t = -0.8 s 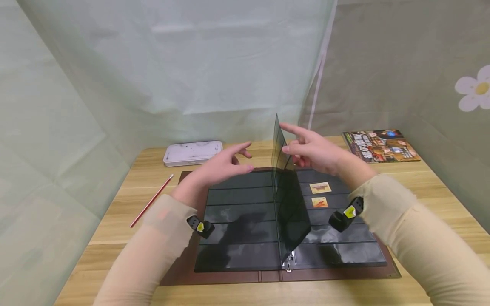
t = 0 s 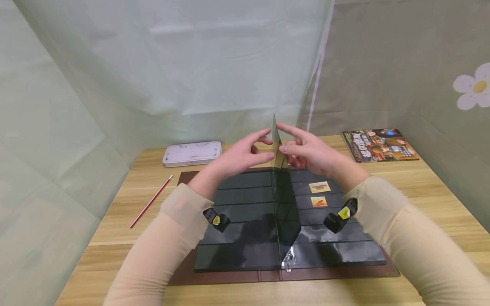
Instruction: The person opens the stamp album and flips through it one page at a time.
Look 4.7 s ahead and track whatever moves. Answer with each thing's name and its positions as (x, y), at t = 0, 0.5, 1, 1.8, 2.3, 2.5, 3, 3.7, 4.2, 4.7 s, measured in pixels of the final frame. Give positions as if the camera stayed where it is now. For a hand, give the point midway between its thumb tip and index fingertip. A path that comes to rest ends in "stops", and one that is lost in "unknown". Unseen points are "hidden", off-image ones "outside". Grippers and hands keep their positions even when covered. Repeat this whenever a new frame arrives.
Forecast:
black album page with green and blue stamps: (285, 196) (278, 196) (275, 196) (270, 196) (268, 196) (267, 196) (263, 199) (256, 202) (250, 202) (243, 203)
left hand: (265, 141) (266, 138) (266, 139) (259, 141) (256, 142) (254, 142) (248, 144) (236, 148) (228, 153) (218, 158)
right hand: (270, 136) (267, 139) (264, 142) (273, 159) (287, 165) (295, 167) (312, 171) (321, 181) (327, 185) (330, 187)

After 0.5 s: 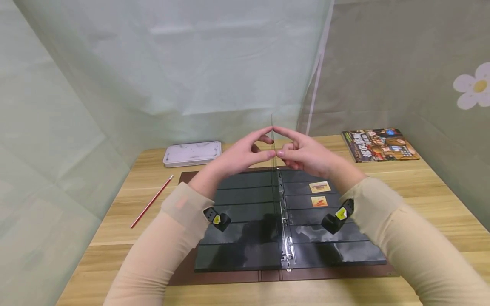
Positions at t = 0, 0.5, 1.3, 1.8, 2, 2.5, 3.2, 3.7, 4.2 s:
black album page with green and blue stamps: (279, 196) (276, 196) (270, 196) (268, 196) (267, 196) (263, 199) (256, 202) (250, 202) (244, 203)
left hand: (267, 138) (266, 139) (259, 141) (256, 142) (254, 142) (248, 144) (236, 148) (229, 153) (218, 158)
right hand: (267, 139) (264, 142) (273, 158) (288, 165) (295, 166) (312, 171) (321, 181) (327, 184) (330, 186)

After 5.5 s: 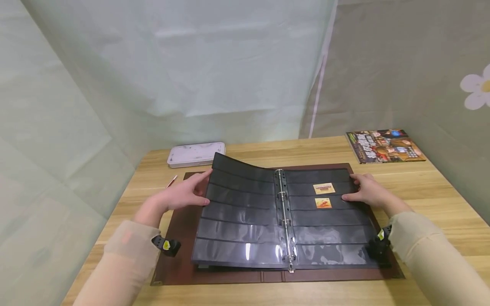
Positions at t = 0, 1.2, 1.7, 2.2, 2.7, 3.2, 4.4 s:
left hand: (202, 185) (202, 196) (203, 199) (205, 201) stops
right hand: (338, 186) (338, 184) (339, 183) (340, 182) (342, 179) (343, 176) (346, 168)

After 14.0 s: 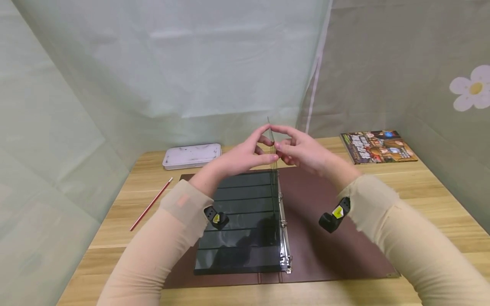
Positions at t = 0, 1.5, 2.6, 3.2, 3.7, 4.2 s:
black album page with two yellow stamps: (276, 198) (268, 198) (257, 204) (252, 205) (248, 206) (241, 208)
left hand: (266, 140) (254, 145) (241, 152) (235, 154) (226, 158) (214, 164)
right hand: (264, 135) (284, 157) (322, 177) (326, 186) stops

